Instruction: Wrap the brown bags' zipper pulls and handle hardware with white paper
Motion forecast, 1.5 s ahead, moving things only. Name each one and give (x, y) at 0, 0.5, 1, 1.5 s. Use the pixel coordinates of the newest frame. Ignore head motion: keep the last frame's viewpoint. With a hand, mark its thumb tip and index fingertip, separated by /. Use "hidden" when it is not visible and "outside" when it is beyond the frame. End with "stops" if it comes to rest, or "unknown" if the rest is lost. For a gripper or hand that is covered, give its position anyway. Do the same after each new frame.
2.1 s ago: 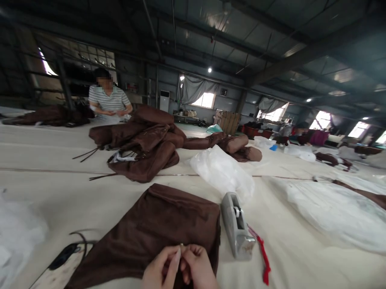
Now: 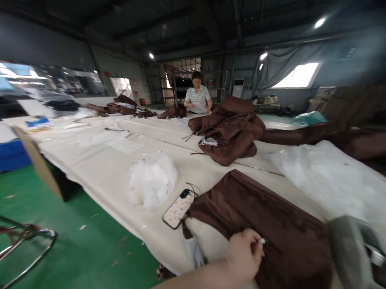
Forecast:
left hand: (261, 248)/(264, 246) (257, 245)/(262, 240) (255, 244)/(263, 247) (260, 248)/(267, 253)

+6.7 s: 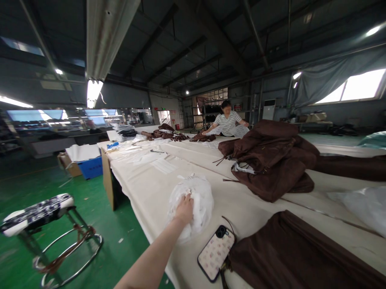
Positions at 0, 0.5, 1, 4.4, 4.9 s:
brown bag with zipper pocket: (296, 257) (296, 257) (296, 257) (296, 257) (299, 278)
left hand: (190, 213)/(193, 202) (197, 206)/(187, 195) (231, 227)/(222, 198) outside outside/(361, 269)

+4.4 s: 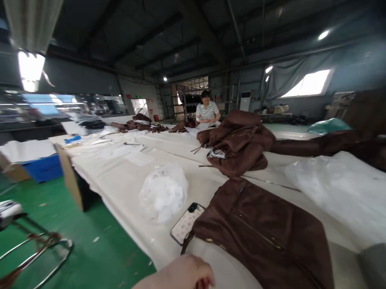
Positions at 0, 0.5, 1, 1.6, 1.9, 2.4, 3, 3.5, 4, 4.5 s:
brown bag with zipper pocket: (262, 229) (248, 228) (246, 228) (246, 218) (246, 218) (246, 218) (255, 229) (261, 228) stops
white paper strip: hidden hidden hidden hidden hidden (277, 249) outside (227, 286) outside outside
left hand: outside/(222, 286) (292, 238)/(281, 212) (277, 235)/(275, 214) (272, 227)/(278, 212) (272, 228)/(276, 212) (298, 286)/(317, 280) (245, 256)/(234, 267) (243, 252)/(233, 258) (248, 287)/outside outside

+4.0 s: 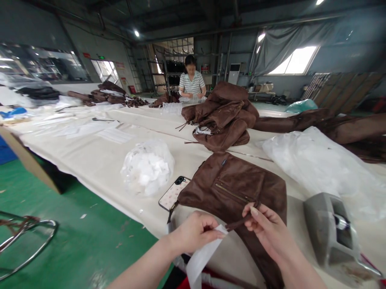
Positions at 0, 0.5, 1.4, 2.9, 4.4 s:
white paper strip: (204, 255) (205, 255) (216, 237) (215, 243) (225, 224)
left hand: (225, 235)/(218, 241) (228, 238)/(223, 243) (237, 226)/(229, 230) (233, 213)/(229, 227) (243, 202)/(240, 211)
right hand: (251, 209)/(246, 210) (251, 214)/(247, 216) (247, 210)/(242, 213) (239, 214)/(243, 225) (261, 210)/(255, 201)

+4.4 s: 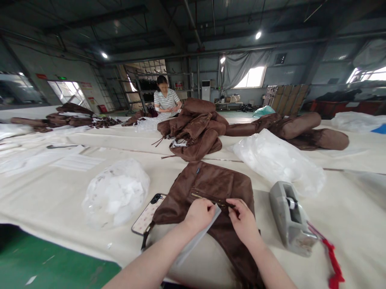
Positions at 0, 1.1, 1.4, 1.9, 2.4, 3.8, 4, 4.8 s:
white paper strip: (201, 233) (218, 204) (217, 207) (216, 210) stops
left hand: (215, 206)/(214, 216) (216, 204)/(216, 210) (213, 216)/(218, 206) (215, 211)/(218, 214) (214, 214)/(215, 223) (215, 213)/(217, 223) (216, 212)/(217, 223) (215, 207)/(216, 221)
right hand: (231, 210)/(226, 203) (218, 206)/(216, 215) (216, 203)/(220, 214) (217, 204)/(220, 216) (227, 214)/(228, 216) unknown

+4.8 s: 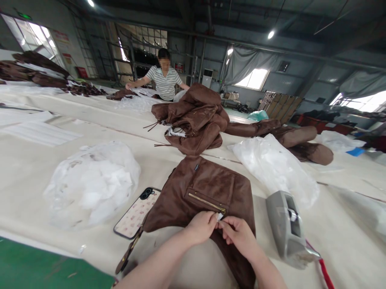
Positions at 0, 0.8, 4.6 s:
white paper strip: (220, 217) (220, 219) (228, 203)
left hand: (219, 214)/(218, 228) (221, 217)/(220, 231) (227, 212)/(223, 208)
right hand: (220, 223)/(219, 232) (220, 218)/(221, 229) (232, 216)/(226, 205)

